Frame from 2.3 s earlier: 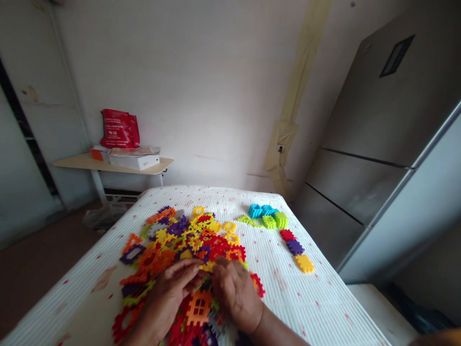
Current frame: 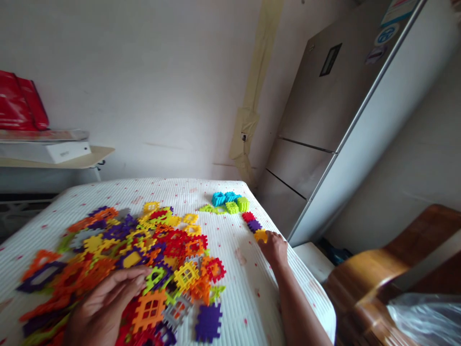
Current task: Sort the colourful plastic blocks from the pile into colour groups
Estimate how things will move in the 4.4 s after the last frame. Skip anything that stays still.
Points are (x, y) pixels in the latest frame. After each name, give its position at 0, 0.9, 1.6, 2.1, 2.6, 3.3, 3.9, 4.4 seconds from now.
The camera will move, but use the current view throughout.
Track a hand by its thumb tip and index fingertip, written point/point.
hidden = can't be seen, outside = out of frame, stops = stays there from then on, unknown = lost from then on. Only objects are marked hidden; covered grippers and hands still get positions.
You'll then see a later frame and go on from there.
lime green triangle block: hidden hidden hidden hidden hidden hidden (167, 217) (178, 222)
left hand: (145, 273)/(143, 271) (138, 271)/(136, 269) (138, 272)/(137, 269) (133, 271)/(132, 269) (121, 238)/(126, 235) (168, 219)/(168, 213) (167, 214)/(166, 214) (173, 225)/(175, 224)
right hand: (265, 239)/(266, 236) (261, 241)/(265, 236) (262, 241)/(265, 236) (261, 238)/(266, 232) (246, 242)/(245, 238) (242, 246)/(239, 245) (240, 247)/(237, 250) (194, 235)/(195, 232)

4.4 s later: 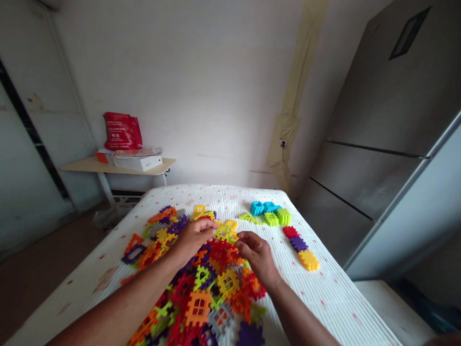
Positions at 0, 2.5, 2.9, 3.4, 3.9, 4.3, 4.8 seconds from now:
lime green triangle block: (223, 229) (244, 214) stops
lime green triangle block: hidden hidden hidden hidden hidden (207, 215) (225, 217)
left hand: (217, 230)/(219, 229) (113, 259)/(114, 261) (115, 260)/(115, 259) (115, 263)/(114, 260) (129, 263)/(128, 261) (130, 266)/(133, 263) (128, 267)/(131, 264)
right hand: (236, 244)/(236, 240) (249, 216)/(247, 212) (248, 216)/(246, 210) (248, 218)/(244, 212) (222, 210)/(215, 207) (213, 215)/(209, 214) (230, 222)/(227, 215)

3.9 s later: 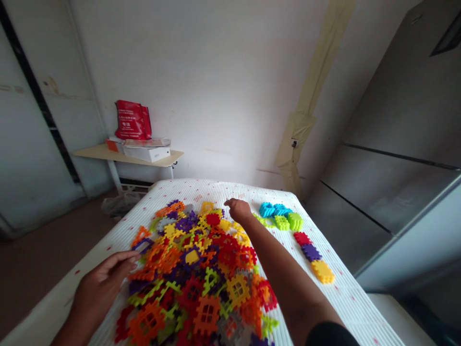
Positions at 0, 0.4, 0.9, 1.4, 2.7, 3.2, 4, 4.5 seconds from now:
lime green triangle block: hidden (216, 212) (236, 217) (267, 250) (256, 214) (255, 215) stops
right hand: (232, 208)/(225, 205) (222, 213)/(217, 211) (241, 223)/(237, 215) (271, 254)/(269, 251) (258, 217)/(257, 211) (257, 218)/(257, 212) (254, 220)/(253, 212) (252, 231)/(249, 222)

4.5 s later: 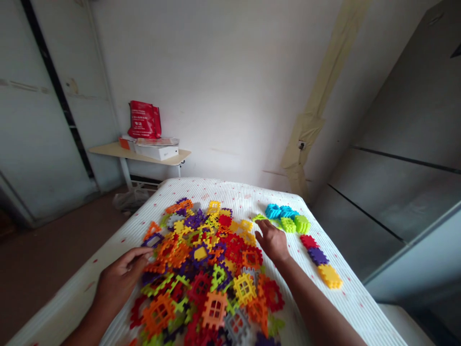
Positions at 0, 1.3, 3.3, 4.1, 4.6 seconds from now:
solid red square block: (225, 221) (226, 219) (309, 237) stops
left hand: (150, 255)/(151, 252) (233, 216)/(232, 214) unknown
right hand: (259, 231)/(255, 222) (267, 249)/(262, 250) (311, 239)/(315, 241) (308, 240)/(314, 236) (307, 239)/(314, 238)

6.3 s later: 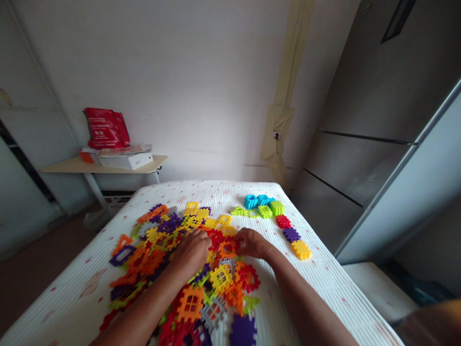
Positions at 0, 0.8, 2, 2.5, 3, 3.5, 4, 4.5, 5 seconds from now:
red window block: (210, 239) (217, 236) (266, 225) stops
red four-pane window block: (176, 285) (176, 285) (176, 285) (176, 285) (176, 285) (176, 285) (176, 285) (178, 270) (181, 254)
orange arched window block: (191, 304) (191, 304) (191, 304) (191, 304) (191, 304) (191, 304) (191, 304) (187, 266) (199, 285)
left hand: (206, 247)/(211, 253) (213, 236)/(210, 235) unknown
right hand: (238, 254)/(234, 244) (219, 248)/(219, 229) (268, 231)/(268, 224) (271, 228)/(269, 226) (264, 227)/(262, 225) (250, 233)/(247, 233) stops

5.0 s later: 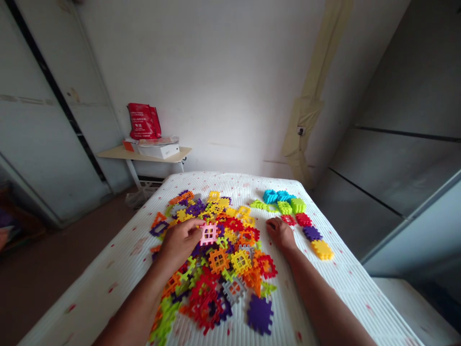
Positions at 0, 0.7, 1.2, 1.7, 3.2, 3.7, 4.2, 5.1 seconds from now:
red four-pane window block: (208, 234) (231, 233) (289, 219) stops
red open-frame block: (233, 225) (233, 225) (233, 225) (233, 225) (235, 221) (234, 226) (256, 221) (274, 220)
left hand: (202, 229)/(205, 225) (223, 235)/(219, 235) (213, 236)/(210, 233) (212, 236)/(210, 234) (230, 222)/(230, 221) (230, 227)/(226, 225) (234, 230)/(231, 227) (232, 232)/(230, 230)
right hand: (269, 225)/(266, 225) (234, 239)/(235, 224) (288, 222)/(292, 222) (286, 221)/(289, 222) (271, 225)/(269, 227) (237, 238)/(242, 220) (264, 229)/(259, 216) (272, 224)/(273, 227)

